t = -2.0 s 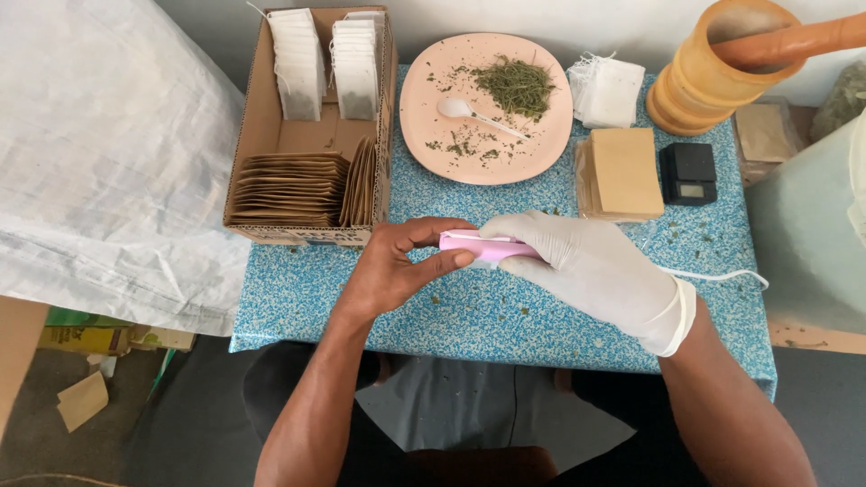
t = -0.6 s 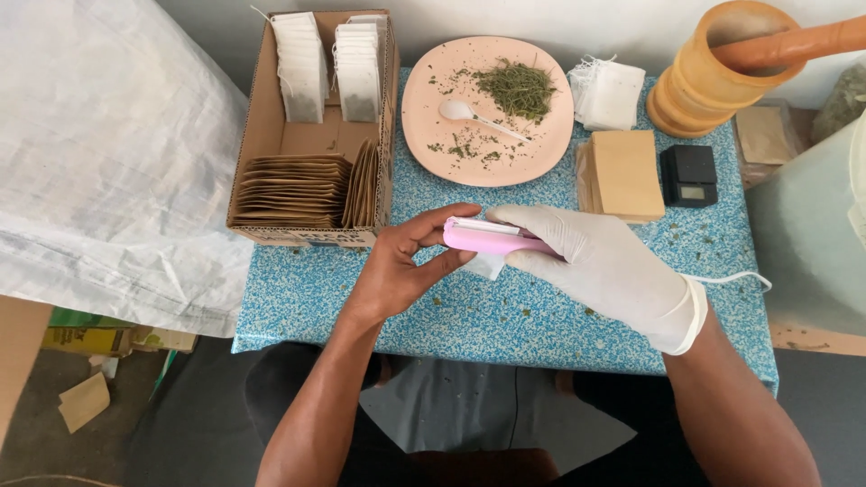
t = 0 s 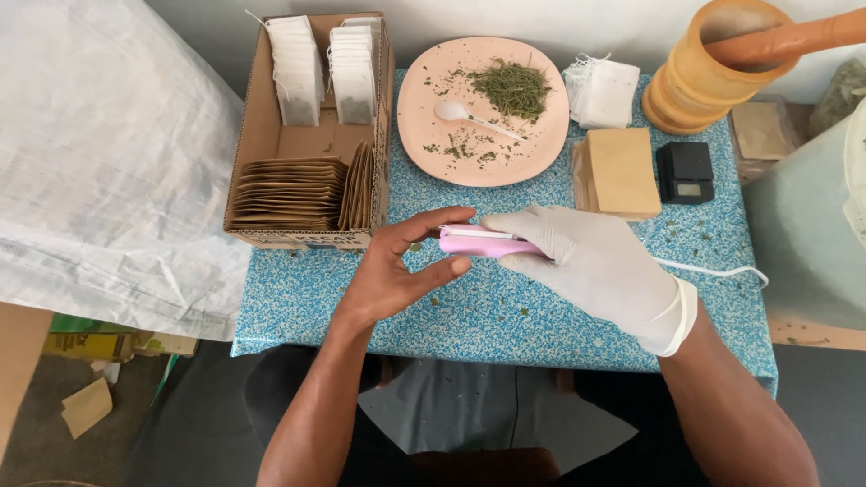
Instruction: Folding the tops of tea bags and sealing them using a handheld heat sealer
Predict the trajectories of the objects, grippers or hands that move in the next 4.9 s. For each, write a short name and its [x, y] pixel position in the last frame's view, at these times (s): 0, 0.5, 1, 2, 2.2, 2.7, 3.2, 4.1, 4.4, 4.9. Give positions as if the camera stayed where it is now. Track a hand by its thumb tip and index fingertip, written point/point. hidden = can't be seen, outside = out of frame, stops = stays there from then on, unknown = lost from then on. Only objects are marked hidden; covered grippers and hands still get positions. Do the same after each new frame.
pink handheld heat sealer: [495, 243] [497, 249] [500, 254] [489, 253] [488, 261] [481, 282] [481, 284] [487, 258] stops
white filled tea bag: [476, 237] [484, 238] [473, 249] [471, 247] [465, 255] [467, 273] [456, 274] [461, 271] [461, 262] [463, 256]
left hand: [466, 268]/[467, 212] [471, 261]/[484, 237] [465, 271]/[497, 257] [457, 262]/[451, 220] [471, 269]/[456, 244] [465, 272]/[461, 269] [444, 260]/[453, 262] [384, 207]/[396, 215] [426, 239]/[440, 235] [451, 258]/[462, 232]
right hand: [509, 252]/[481, 222] [504, 259]/[483, 232] [493, 263]/[480, 244] [494, 262]/[465, 204] [487, 279]/[464, 196] [479, 300]/[451, 218] [488, 302]/[458, 219] [498, 271]/[468, 222] [499, 268]/[464, 234] [496, 268]/[461, 231]

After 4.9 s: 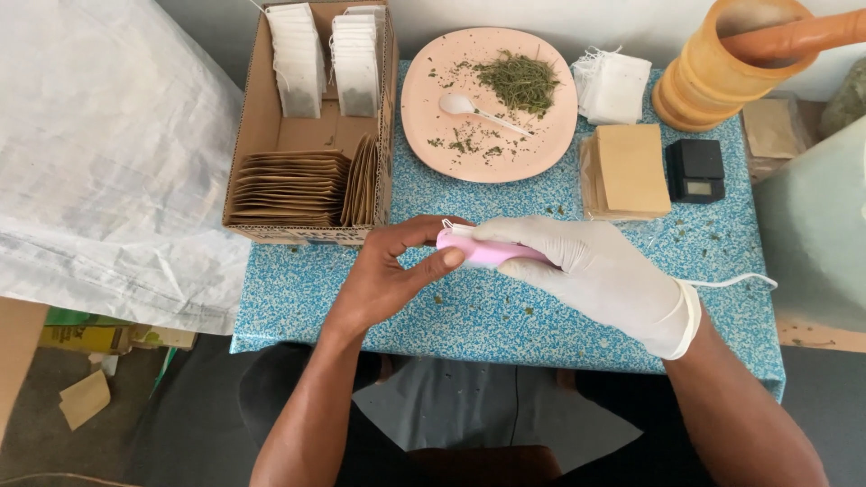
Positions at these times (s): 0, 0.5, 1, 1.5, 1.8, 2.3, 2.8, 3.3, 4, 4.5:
pink handheld heat sealer: [495, 252] [496, 252] [500, 250] [502, 249] [500, 249] [500, 249] [506, 235] [504, 236] [508, 232] [508, 220]
white filled tea bag: [471, 254] [472, 252] [477, 255] [479, 254] [477, 253] [479, 256] [478, 248] [477, 256] [480, 251] [484, 238]
left hand: [459, 257]/[470, 230] [460, 259]/[473, 237] [461, 253]/[476, 237] [461, 251]/[475, 231] [461, 250]/[475, 234] [463, 251]/[478, 231] [477, 262]/[483, 230] [470, 247]/[482, 232] [474, 252]/[483, 236] [486, 229]/[496, 219]
right hand: [505, 267]/[469, 228] [506, 267]/[469, 231] [513, 269]/[492, 246] [512, 270]/[502, 241] [511, 266]/[488, 241] [507, 265]/[496, 238] [510, 238]/[498, 215] [510, 241]/[496, 212] [508, 242]/[499, 216] [510, 232]/[500, 206]

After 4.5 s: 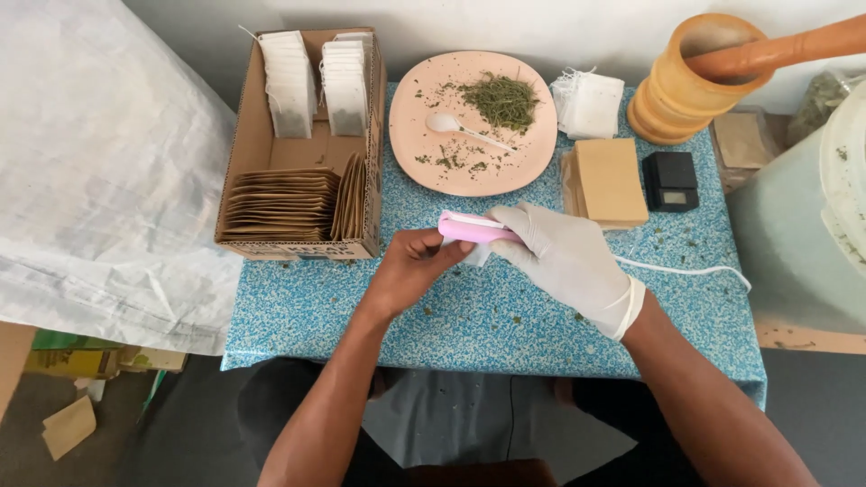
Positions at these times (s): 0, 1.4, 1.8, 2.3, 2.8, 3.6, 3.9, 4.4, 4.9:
pink handheld heat sealer: [491, 231] [500, 219] [499, 218] [544, 188] [528, 233] [528, 240] [539, 249] stops
white filled tea bag: [470, 249] [481, 241] [478, 239] [458, 208] [449, 201] [454, 203] stops
brown kraft paper pouch: [612, 180] [612, 180] [612, 180] [612, 180] [612, 180] [612, 180] [612, 180] [608, 179] [615, 161]
left hand: [471, 240]/[480, 231] [476, 236]/[481, 240] [483, 233]/[493, 231] [460, 213]/[465, 202] [453, 205]/[458, 194] [458, 207]/[464, 199] stops
right hand: [494, 243]/[484, 218] [507, 235]/[503, 215] [503, 237]/[499, 213] [549, 205]/[550, 177] [522, 250]/[523, 221] [513, 253]/[527, 215] [615, 212]/[612, 173] [619, 226]/[612, 195] [660, 186]/[639, 185]

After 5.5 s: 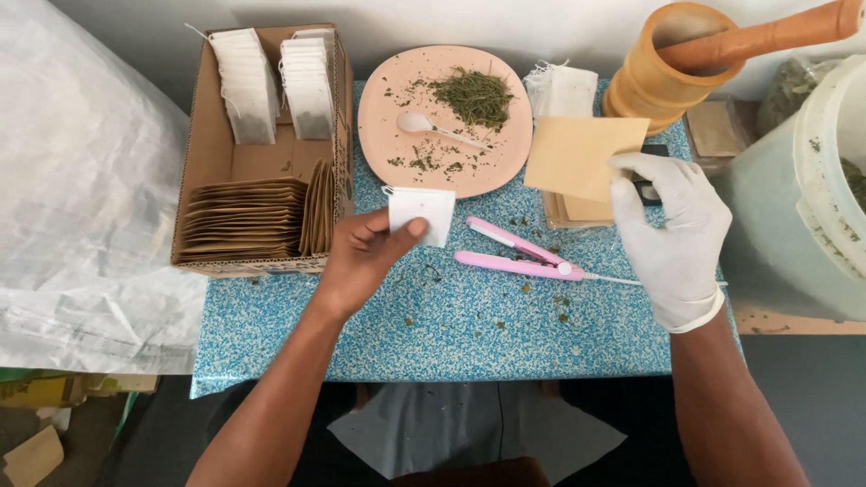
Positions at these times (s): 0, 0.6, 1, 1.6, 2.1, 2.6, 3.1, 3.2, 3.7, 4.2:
white filled tea bag: [421, 216] [454, 241] [460, 250] [476, 272] [470, 271] [462, 271] [497, 244] [521, 229] [512, 274] [501, 295]
brown kraft paper pouch: [585, 157] [481, 229] [449, 275] [454, 306] [452, 306] [451, 306] [453, 278] [456, 267] [456, 268] [449, 279]
left hand: [420, 230]/[430, 217] [448, 250]/[463, 235] [456, 261]/[468, 243] [467, 285]/[480, 272] [466, 282]/[477, 279] [465, 279]/[477, 279] [454, 267]/[473, 258] [439, 260]/[470, 253] [430, 253]/[453, 274] [459, 278]/[450, 276]
right hand: [627, 178]/[615, 168] [528, 213]/[504, 219] [499, 240]/[476, 245] [493, 272]/[460, 244] [485, 257]/[460, 227] [484, 266]/[464, 268] [537, 230]/[504, 236] [561, 215]/[528, 219] [501, 247]/[493, 249] [477, 269]/[473, 282]

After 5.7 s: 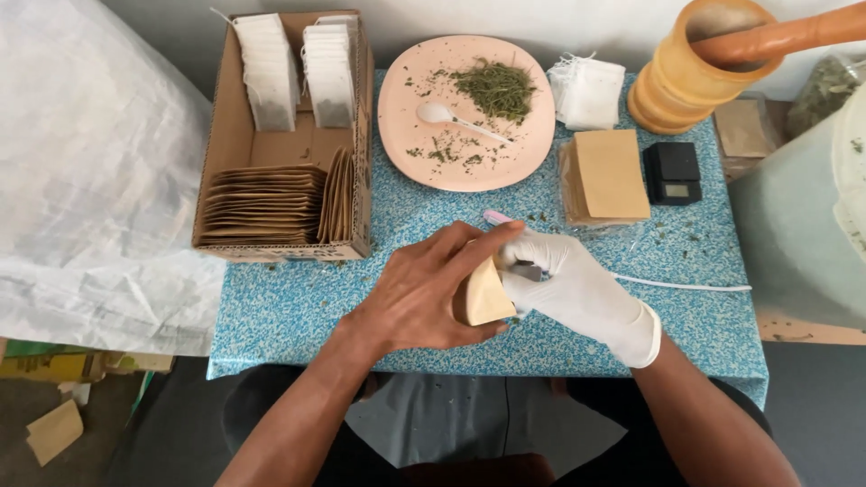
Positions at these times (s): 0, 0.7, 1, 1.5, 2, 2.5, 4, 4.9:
white filled tea bag: [521, 304] hidden hidden hidden hidden hidden [529, 230] [505, 229]
brown kraft paper pouch: [484, 291] [499, 299] [498, 299] [498, 312] [495, 312] [495, 301] [486, 265] [477, 253]
left hand: [499, 330]/[519, 227] [510, 345]/[532, 251] [509, 341]/[527, 251] [512, 346]/[535, 265] [507, 334]/[540, 260] [496, 314]/[532, 245] [515, 293]/[487, 190] [507, 270]/[466, 182]
right hand: [484, 276]/[493, 290] [498, 286]/[499, 299] [490, 294]/[502, 302] [491, 302]/[506, 301] [506, 301]/[504, 289] [511, 300]/[496, 281] [531, 231]/[525, 203] [514, 232]/[522, 174]

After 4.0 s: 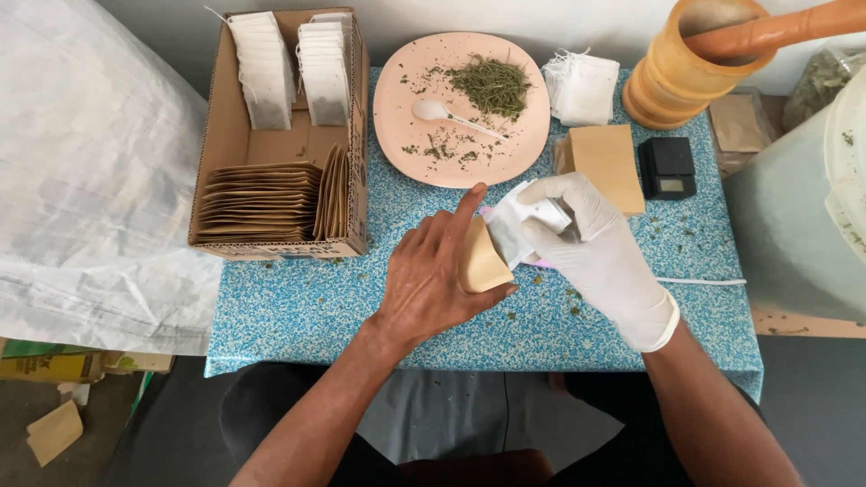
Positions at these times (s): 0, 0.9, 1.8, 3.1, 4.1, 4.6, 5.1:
white filled tea bag: [522, 225] [499, 223] [486, 234] hidden hidden hidden hidden
brown kraft paper pouch: [480, 260] [471, 248] [467, 246] [474, 252] [486, 255] stops
left hand: [509, 287]/[480, 185] [502, 265]/[459, 176] [485, 253]/[469, 193] [486, 253]/[484, 222] [473, 250]/[480, 273] [427, 242]/[461, 233] [448, 259]/[457, 245]
right hand: [525, 225]/[519, 197] [508, 226]/[515, 168] [492, 236]/[478, 220] [454, 276]/[441, 256] [493, 288]/[464, 255] [488, 317]/[455, 265] [484, 327]/[454, 260]

